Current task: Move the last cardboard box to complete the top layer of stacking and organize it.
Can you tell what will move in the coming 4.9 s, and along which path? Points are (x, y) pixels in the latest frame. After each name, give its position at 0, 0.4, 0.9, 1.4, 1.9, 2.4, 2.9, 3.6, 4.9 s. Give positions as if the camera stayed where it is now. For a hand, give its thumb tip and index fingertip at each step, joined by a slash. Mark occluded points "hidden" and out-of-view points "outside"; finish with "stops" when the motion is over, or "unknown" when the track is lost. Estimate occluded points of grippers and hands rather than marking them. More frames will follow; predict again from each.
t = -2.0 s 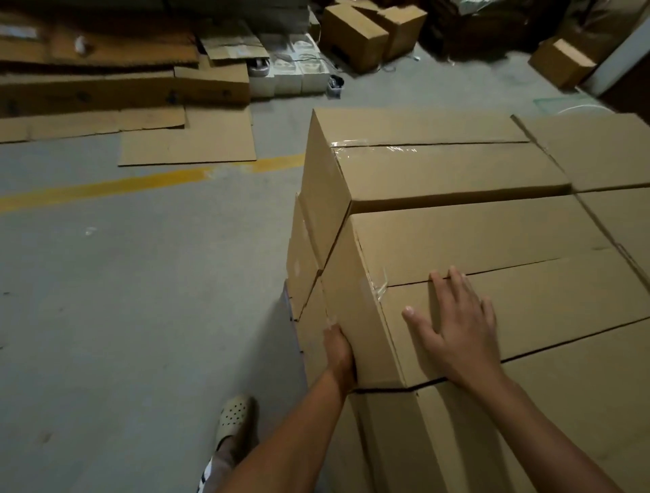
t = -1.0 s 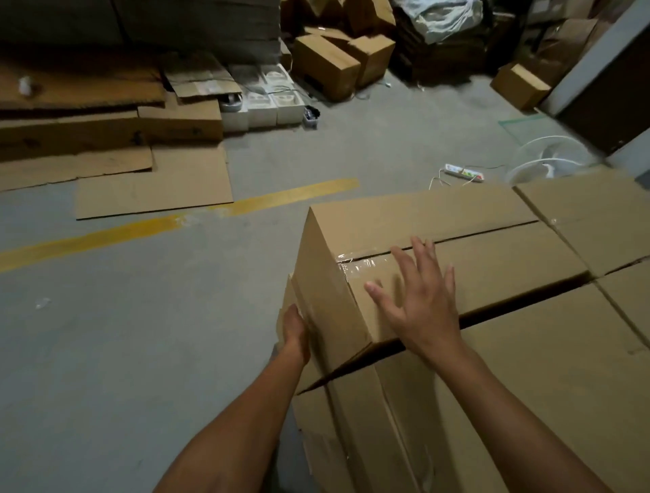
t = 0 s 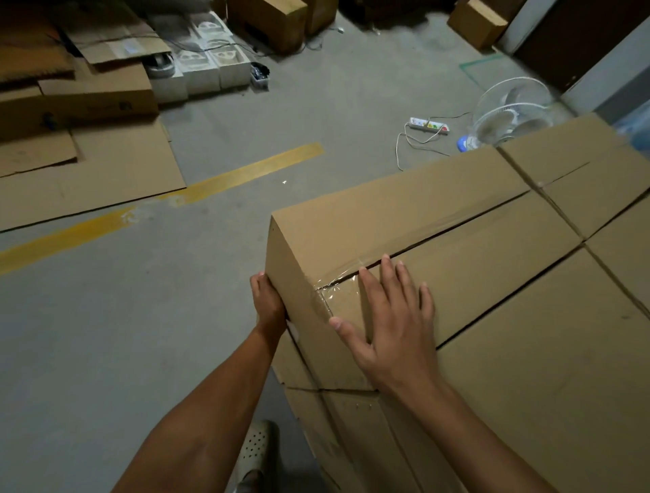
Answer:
long brown taped cardboard box: (416, 254) (419, 255) (410, 253) (415, 251) (429, 255) (428, 262) (433, 261) (408, 312) (408, 312)
left hand: (265, 275)/(272, 281) (267, 274)/(278, 281) (255, 240)/(281, 253) (324, 196)/(328, 199) (440, 180)/(435, 182) (443, 179)/(441, 180) (458, 157)/(449, 171) (530, 161)/(511, 160) (489, 156)/(521, 180)
right hand: (336, 312)/(363, 267) (331, 319)/(362, 272) (366, 332)/(392, 292) (402, 343)/(437, 319) (481, 277)/(507, 299) (482, 271)/(514, 296) (476, 259)/(518, 278) (503, 163)/(521, 196) (464, 173)/(511, 180)

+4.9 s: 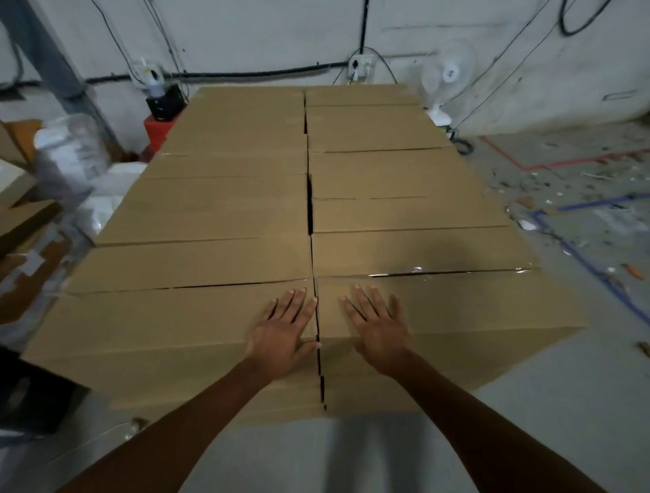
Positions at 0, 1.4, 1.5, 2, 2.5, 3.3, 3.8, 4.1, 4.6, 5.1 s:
left hand: (320, 339)/(311, 299) (295, 193)/(286, 185) (298, 193)/(290, 185) (319, 186)/(310, 180) (356, 179)/(346, 175) (324, 161)/(308, 157) (306, 165)/(296, 165) (294, 178)/(282, 176) (292, 294)/(289, 268) (307, 343)/(304, 293)
right hand: (353, 339)/(346, 292) (327, 193)/(341, 185) (323, 198)/(336, 187) (344, 188)/(352, 185) (447, 190)/(473, 188) (373, 174)/(390, 161) (336, 174)/(354, 165) (317, 190)/(327, 174) (324, 263)/(339, 246) (346, 300)/(372, 286)

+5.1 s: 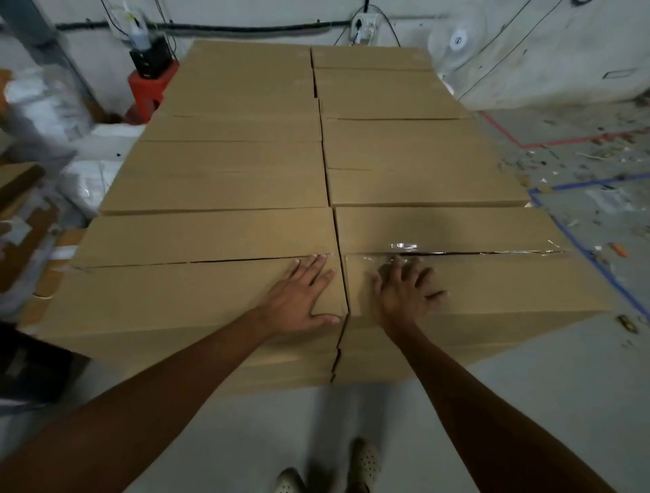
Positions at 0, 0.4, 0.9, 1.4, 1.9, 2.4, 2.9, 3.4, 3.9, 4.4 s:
left hand: (341, 317)/(331, 267) (358, 319)/(356, 272) (352, 326)/(340, 268) (362, 316)/(341, 267) (365, 297)/(350, 271) (358, 298)/(343, 270) (348, 280)/(328, 256) (346, 246)/(335, 238) (339, 220)/(332, 210) (322, 191)/(312, 185)
right hand: (375, 275)/(398, 261) (381, 285)/(395, 268) (376, 303)/(376, 276) (379, 304)/(373, 275) (389, 300)/(374, 276) (375, 295)/(375, 282) (363, 283)/(368, 265) (351, 266)/(355, 245) (354, 212)/(353, 212) (342, 187)/(353, 178)

